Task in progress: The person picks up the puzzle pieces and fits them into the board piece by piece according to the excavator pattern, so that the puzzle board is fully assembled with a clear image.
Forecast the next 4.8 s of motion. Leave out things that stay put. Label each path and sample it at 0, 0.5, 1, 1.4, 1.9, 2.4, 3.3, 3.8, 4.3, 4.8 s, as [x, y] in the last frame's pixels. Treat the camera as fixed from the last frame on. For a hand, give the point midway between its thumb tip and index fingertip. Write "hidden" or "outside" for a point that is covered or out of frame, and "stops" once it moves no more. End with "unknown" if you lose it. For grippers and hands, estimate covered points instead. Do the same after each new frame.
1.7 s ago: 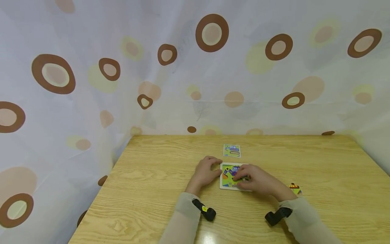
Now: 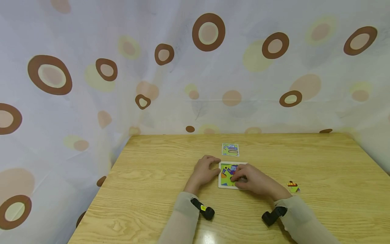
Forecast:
green puzzle piece with red and orange stripe: [294, 187] [294, 187] [294, 187] [294, 187] [294, 187] [294, 187] [294, 188] [290, 188] [280, 184] [265, 178]
right hand: [236, 181] [235, 180] [237, 176] [250, 176] [264, 177] [278, 178] [289, 184] [285, 186] [276, 182] [261, 176]

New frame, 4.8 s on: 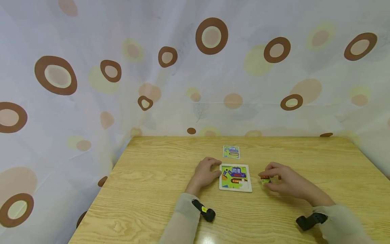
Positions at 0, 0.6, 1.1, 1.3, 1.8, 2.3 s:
green puzzle piece with red and orange stripe: [266, 180] [251, 181] [244, 183] stops
right hand: [262, 178] [249, 179] [243, 183] stops

